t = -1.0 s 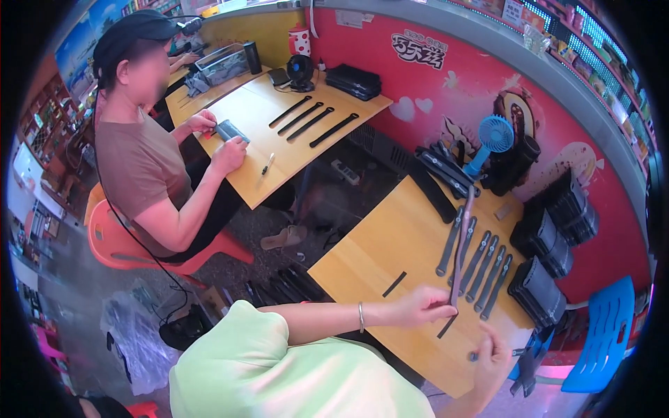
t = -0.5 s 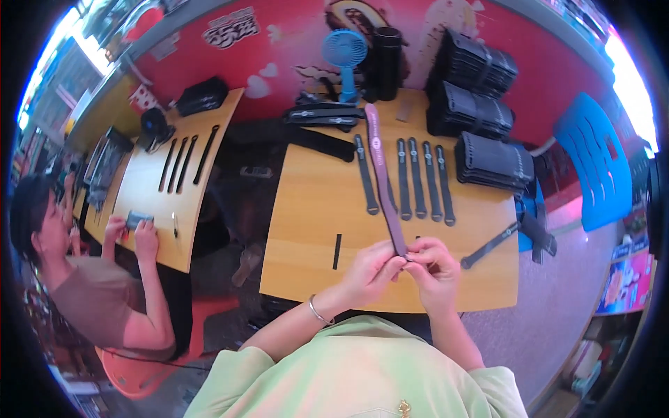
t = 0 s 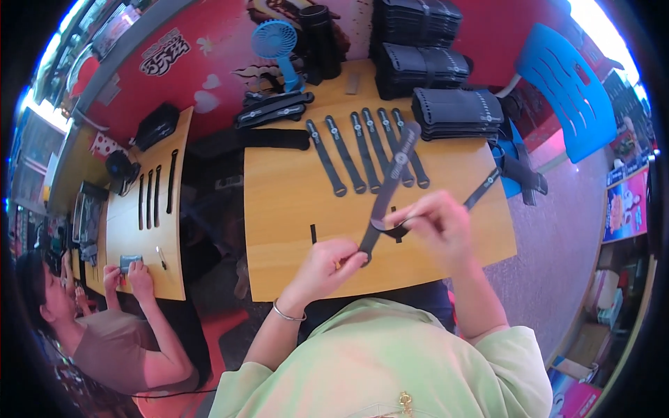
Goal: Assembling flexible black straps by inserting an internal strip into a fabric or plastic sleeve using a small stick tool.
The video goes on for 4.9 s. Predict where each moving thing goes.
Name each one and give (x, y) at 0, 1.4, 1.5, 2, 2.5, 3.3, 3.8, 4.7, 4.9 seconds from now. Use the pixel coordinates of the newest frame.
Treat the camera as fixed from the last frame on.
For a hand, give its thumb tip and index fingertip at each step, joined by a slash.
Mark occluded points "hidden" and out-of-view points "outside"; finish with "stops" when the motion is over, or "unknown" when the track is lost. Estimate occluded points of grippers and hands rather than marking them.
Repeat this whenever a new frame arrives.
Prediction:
black strap with white logo: (387, 193) (431, 229) (434, 235) (394, 233) (344, 208) (378, 205) (358, 215) (280, 229) (273, 233)
black strap with white logo: (383, 214) (495, 185) (512, 186) (567, 173) (478, 157) (464, 171) stops
small thin stick tool: hidden hidden hidden hidden hidden (393, 221) (379, 224) (340, 248) (348, 242)
left hand: (369, 258)/(358, 261) (402, 259)/(400, 268) (401, 264)/(397, 270) (365, 265)/(364, 271) (318, 240)/(337, 252) (358, 249)/(366, 244) (361, 256)/(364, 246) (324, 234)/(319, 221) (322, 232)/(315, 221)
right hand: (406, 216)/(413, 218) (517, 171)/(513, 171) (541, 165)/(537, 168) (576, 174)/(576, 177) (479, 176)/(477, 166) (376, 231)/(369, 210) (359, 237)/(355, 219) (354, 249)/(338, 227) (356, 248)/(353, 229)

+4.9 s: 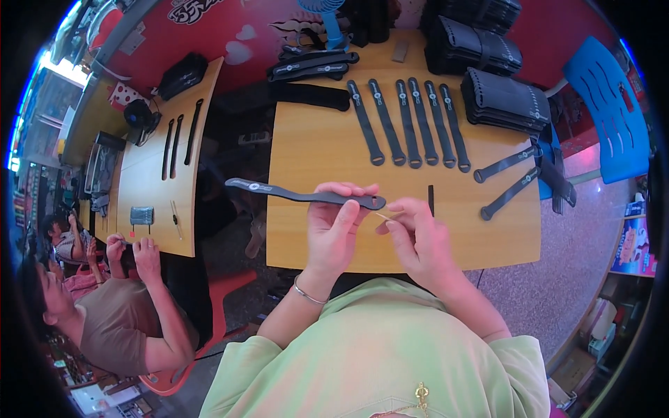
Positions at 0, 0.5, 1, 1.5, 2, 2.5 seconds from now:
black strap with white logo: (303, 196) (294, 205) (299, 220) (311, 212) (320, 211) (319, 219)
small thin stick tool: (384, 216) (380, 211) (381, 207) (384, 200) (382, 200) (375, 189)
left hand: (359, 202)/(352, 189) (358, 203)/(348, 194) (365, 205)/(351, 193) (369, 194)/(355, 179) stops
right hand: (391, 224)/(393, 203) (393, 217)/(397, 210) (398, 214)/(399, 207) (396, 206)/(400, 200) (388, 206)/(391, 205) (383, 196)/(385, 194)

